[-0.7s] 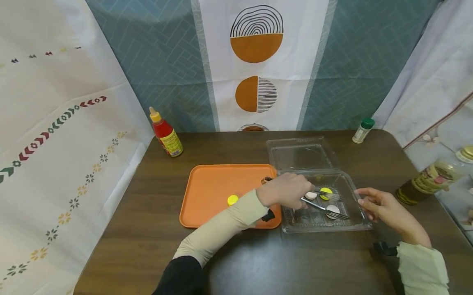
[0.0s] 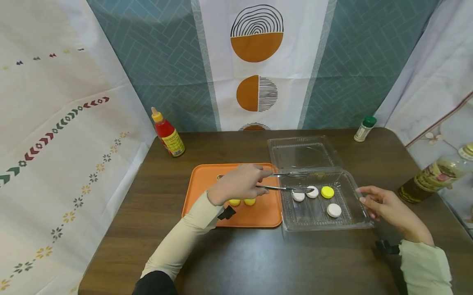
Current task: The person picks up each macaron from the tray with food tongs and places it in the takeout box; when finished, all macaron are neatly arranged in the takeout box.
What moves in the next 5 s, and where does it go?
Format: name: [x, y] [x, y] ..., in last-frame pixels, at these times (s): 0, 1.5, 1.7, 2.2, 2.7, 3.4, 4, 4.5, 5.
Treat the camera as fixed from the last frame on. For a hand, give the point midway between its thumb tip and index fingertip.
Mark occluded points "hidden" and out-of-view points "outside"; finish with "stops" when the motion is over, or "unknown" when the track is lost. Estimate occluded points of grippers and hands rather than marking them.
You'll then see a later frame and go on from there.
metal food tongs: [273, 181] [212, 190] [209, 192] [207, 200] [208, 201] [216, 188] [233, 178] [261, 176] [281, 182]
yellow macaron: [234, 202] [234, 202] [234, 202] [234, 202] [236, 200] [244, 188] [265, 180] [293, 182] [312, 191]
left hand: [270, 185] [211, 196] [207, 199] [206, 205] [206, 206] [213, 192] [233, 183] [260, 181] [278, 185]

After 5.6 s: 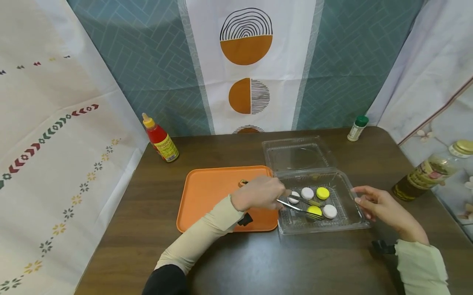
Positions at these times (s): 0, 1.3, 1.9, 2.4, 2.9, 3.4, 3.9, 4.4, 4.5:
metal food tongs: [288, 200] [289, 199] [265, 189] [243, 188] [223, 194] [215, 201] [214, 207] stops
left hand: [282, 207] [285, 201] [264, 192] [244, 192] [226, 198] [217, 205] stops

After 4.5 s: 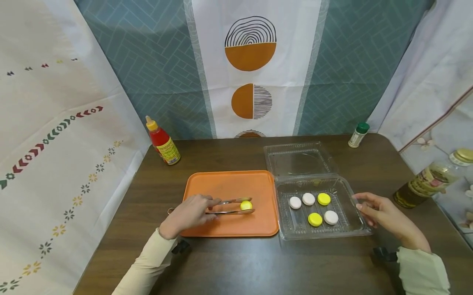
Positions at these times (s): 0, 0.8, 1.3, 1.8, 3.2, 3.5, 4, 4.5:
metal food tongs: [217, 208] [225, 194] [246, 195] [266, 201] [281, 207] [280, 207] [274, 203] [260, 198]
yellow macaron: [246, 206] [257, 193] [279, 197] [294, 207] [300, 218] stops
left hand: [217, 212] [224, 200] [245, 198] [263, 204] [277, 209] [274, 210] [270, 204] [260, 201]

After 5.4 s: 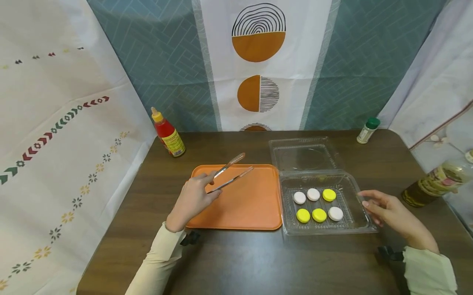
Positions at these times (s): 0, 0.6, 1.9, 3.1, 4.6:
metal food tongs: [219, 180] [183, 183] [172, 198] [172, 203] [172, 208]
left hand: [218, 183] [183, 189] [169, 203] [171, 200] [244, 148]

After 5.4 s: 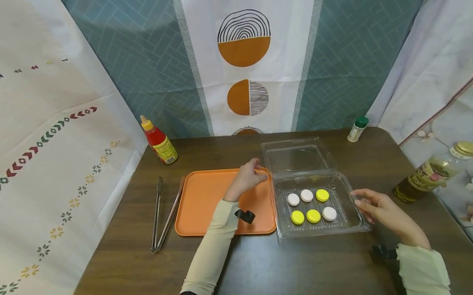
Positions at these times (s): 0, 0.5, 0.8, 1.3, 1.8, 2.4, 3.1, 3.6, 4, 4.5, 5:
clear plastic takeout box: [311, 188] [311, 188] [311, 185] [311, 181] [312, 181] [317, 186] [320, 198] stops
left hand: [261, 167] [265, 169] [265, 167] [266, 167] [268, 169] [272, 175] [273, 187] [275, 193] [275, 198] stops
right hand: [353, 199] [352, 200] [352, 199] [349, 201] [354, 206] [357, 215] [364, 225] [372, 219] [371, 221] [365, 225] [364, 231]

